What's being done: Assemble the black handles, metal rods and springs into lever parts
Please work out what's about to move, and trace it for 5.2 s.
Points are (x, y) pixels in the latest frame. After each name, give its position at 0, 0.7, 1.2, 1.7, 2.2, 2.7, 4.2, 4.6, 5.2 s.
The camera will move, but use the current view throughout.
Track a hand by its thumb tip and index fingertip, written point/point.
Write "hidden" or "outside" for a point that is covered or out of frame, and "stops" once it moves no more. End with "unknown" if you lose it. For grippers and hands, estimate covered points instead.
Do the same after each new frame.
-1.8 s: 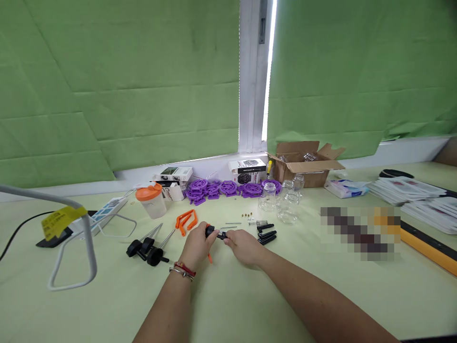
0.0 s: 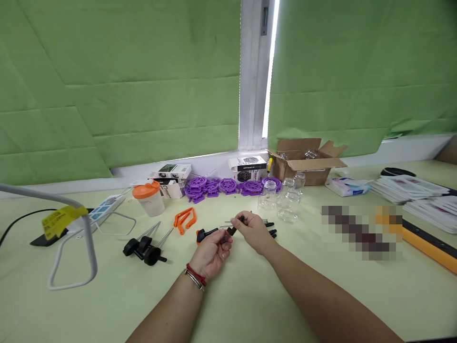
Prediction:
short black plastic tube: (236, 226) (237, 227) (242, 215) (271, 245) hidden hidden (271, 240) stops
left hand: (226, 230)/(228, 233) (233, 243)/(233, 240) (238, 249)/(240, 244) (242, 246)/(246, 244) (241, 244)/(245, 246) (236, 247)/(242, 246) (225, 234)/(226, 238) (227, 236)/(227, 238) (228, 236)/(231, 238)
right hand: (232, 220)/(235, 225) (243, 213)/(242, 223) (246, 215)/(251, 219) (274, 240)/(277, 247) (256, 240)/(254, 242) (245, 243)/(243, 248) (234, 239)/(234, 243) (256, 216)/(255, 220) (246, 225)/(242, 223)

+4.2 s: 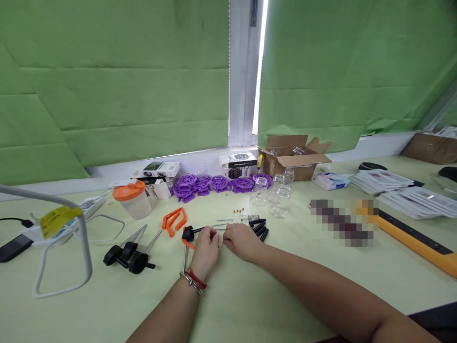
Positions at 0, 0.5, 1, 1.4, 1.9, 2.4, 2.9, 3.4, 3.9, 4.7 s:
black handle with metal rod: (188, 233) (188, 233) (188, 233) (188, 233) (188, 233) (204, 229) (221, 236) (219, 244) (223, 243) (249, 209)
orange plastic lever: (189, 244) (189, 244) (189, 244) (189, 244) (189, 244) (207, 254) (219, 258) (220, 263) (222, 255) (216, 249)
left hand: (218, 234)/(219, 238) (219, 236)/(220, 238) (221, 236)/(224, 238) (229, 237)/(232, 235) (178, 222)/(180, 226) (210, 233)/(203, 231) (221, 240)/(223, 235) (218, 234)/(217, 242) (215, 231)/(211, 238) (208, 228)/(205, 236)
right hand: (227, 238)/(227, 242) (248, 213)/(247, 217) (239, 223)/(235, 221) (229, 237)/(228, 240) (259, 213)/(257, 215) (225, 225)/(225, 227) (225, 235)/(225, 239) (225, 239)/(223, 238) (228, 241)/(225, 222) (251, 212)/(248, 209)

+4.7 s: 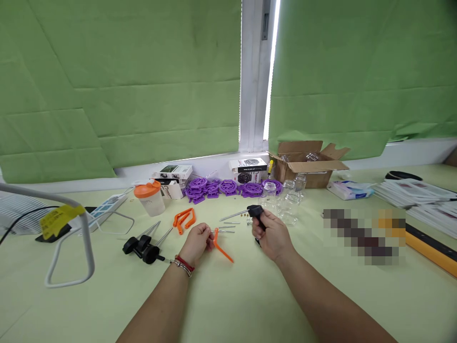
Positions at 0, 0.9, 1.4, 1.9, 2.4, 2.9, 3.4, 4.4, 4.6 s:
black handle with metal rod: (255, 212) (230, 264) (237, 267) (244, 260) (243, 261) (238, 257) (235, 260) (177, 226) (167, 232)
orange plastic lever: (221, 248) (222, 244) (229, 244) (240, 238) (236, 237) (200, 228) (199, 223) (194, 221) (194, 221)
thin metal pin: (214, 232) (215, 231) (221, 233) (221, 231) (225, 233) stops
left hand: (214, 228)/(212, 235) (214, 232)/(215, 236) (220, 232)/(221, 236) (217, 230)/(218, 237) (222, 228)/(222, 228) (199, 224)/(191, 216) (197, 225)/(196, 227) (191, 228)/(183, 225) unknown
right hand: (256, 214)/(253, 211) (237, 254)/(234, 255) (238, 253)/(238, 255) (248, 249)/(249, 252) (243, 247)/(246, 251) (237, 240)/(237, 248) (235, 245)/(236, 254) (234, 231)/(228, 239) (229, 241)/(225, 252)

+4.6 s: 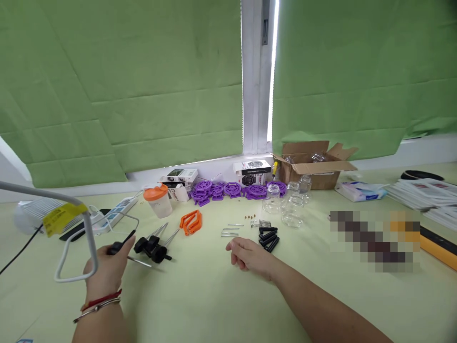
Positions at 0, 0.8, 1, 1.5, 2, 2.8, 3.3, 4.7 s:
black handle with metal rod: (173, 233) (137, 253) (129, 258) (129, 258) (129, 258) (129, 258) (129, 258) hidden
right hand: (232, 242)/(229, 253) (230, 256)/(233, 267) (230, 261)/(231, 267) (232, 270)/(230, 269) (232, 271)/(229, 267) (232, 271)/(229, 268) (237, 256)/(234, 252) (269, 215)/(271, 213)

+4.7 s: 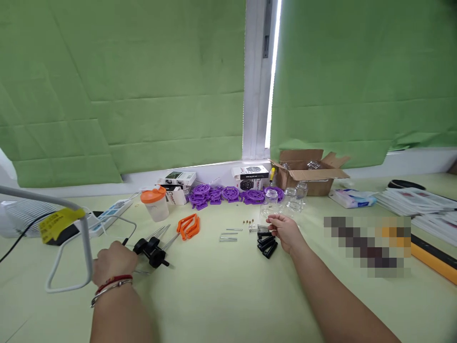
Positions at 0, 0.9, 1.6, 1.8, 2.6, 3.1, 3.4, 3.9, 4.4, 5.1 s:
black handle with metal rod: hidden (215, 232) (218, 232) (213, 230) (219, 234) (218, 231) (214, 241) (217, 247) (215, 253) (218, 257)
right hand: (268, 220)/(270, 218) (258, 221)/(253, 218) (258, 219)/(254, 219) (253, 209)/(250, 210) (247, 234)/(246, 238) (255, 225)/(254, 229) (250, 229)/(251, 233) (246, 234)/(249, 238) (250, 240)/(250, 246) (252, 244)/(253, 249)

